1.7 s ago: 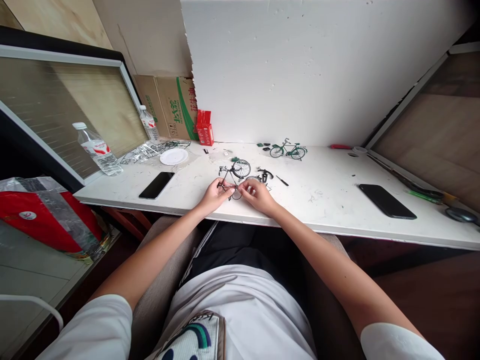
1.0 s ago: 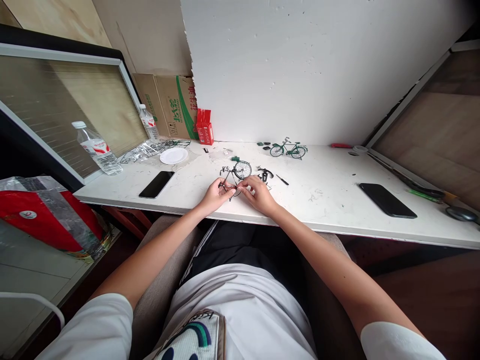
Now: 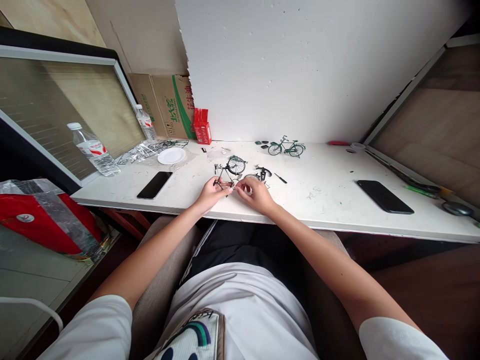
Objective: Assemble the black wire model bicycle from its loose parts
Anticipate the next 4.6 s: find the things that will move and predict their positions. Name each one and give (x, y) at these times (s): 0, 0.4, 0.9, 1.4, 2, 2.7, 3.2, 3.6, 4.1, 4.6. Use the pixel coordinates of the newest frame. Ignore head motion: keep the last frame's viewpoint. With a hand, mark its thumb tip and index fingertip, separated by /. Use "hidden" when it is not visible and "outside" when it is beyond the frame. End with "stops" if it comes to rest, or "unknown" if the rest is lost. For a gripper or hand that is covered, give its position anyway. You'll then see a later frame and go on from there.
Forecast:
black model bicycle frame: (228, 174) (229, 174) (231, 174) (231, 174) (231, 174) (227, 172) (224, 171) (224, 171) (212, 169) (218, 173)
small black screwdriver: (281, 178) (281, 178) (281, 178) (281, 178) (281, 178) (281, 178) (281, 178) (279, 174) (237, 175) (231, 184)
left hand: (233, 190)/(221, 184) (233, 190)/(221, 183) (234, 191)/(222, 185) (236, 192)/(223, 186) (236, 191)/(223, 185) (231, 189)/(220, 184) (225, 183)/(217, 183) (229, 185)/(217, 183) (224, 180)/(215, 176) (228, 183)/(223, 178)
right hand: (237, 188)/(237, 189) (237, 186)/(239, 188) (234, 194)/(235, 197) (237, 195)/(235, 194) (238, 195)/(235, 192) (240, 186)/(238, 189) (277, 180)/(282, 178) (281, 175)/(282, 177) (242, 179)/(241, 179) (238, 186)/(237, 186)

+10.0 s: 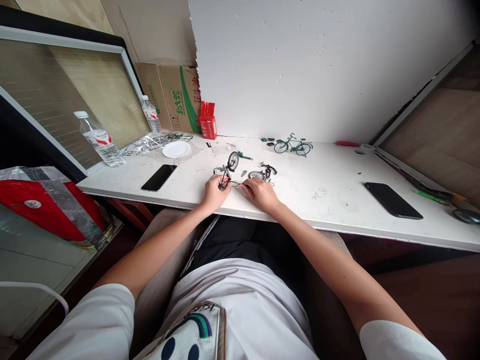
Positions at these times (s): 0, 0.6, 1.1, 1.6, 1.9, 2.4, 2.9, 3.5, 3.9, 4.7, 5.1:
small black screwdriver: (239, 184) (240, 183) (241, 182) (240, 184) (240, 184) (242, 182) (281, 164) (288, 173) (289, 174) stops
right hand: (241, 185)/(244, 187) (242, 183)/(246, 189) (243, 185)/(243, 185) (242, 186)/(244, 186) (242, 184)/(246, 190) (246, 181)/(249, 190) (284, 163)/(283, 169) (288, 175)/(291, 176) (276, 175)/(272, 168) (256, 182)/(259, 167) (255, 182)/(261, 167)

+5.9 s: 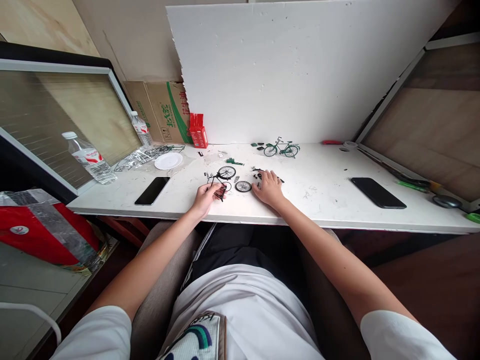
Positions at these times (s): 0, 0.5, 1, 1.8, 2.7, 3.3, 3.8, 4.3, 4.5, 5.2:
right hand: (252, 183)/(259, 172) (252, 181)/(257, 176) (258, 164)/(255, 161) (254, 165)/(254, 166) (233, 185)/(229, 188) (230, 186)/(228, 190) (230, 185)/(230, 191) (228, 187)/(229, 191) (228, 188)/(228, 190) (253, 176)/(254, 180)

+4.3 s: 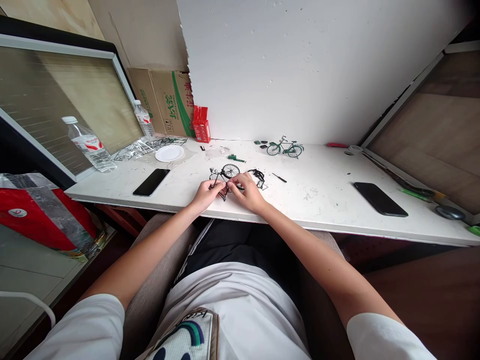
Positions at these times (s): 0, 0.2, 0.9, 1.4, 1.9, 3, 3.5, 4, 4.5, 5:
small black chain guard: (259, 176) (259, 176) (260, 175) (261, 175) (258, 167) (226, 187) stops
right hand: (229, 183)/(229, 187) (228, 184)/(228, 186) (254, 174)/(255, 178) (260, 178)/(264, 179) (261, 169)/(260, 173) (229, 191)/(229, 195) stops

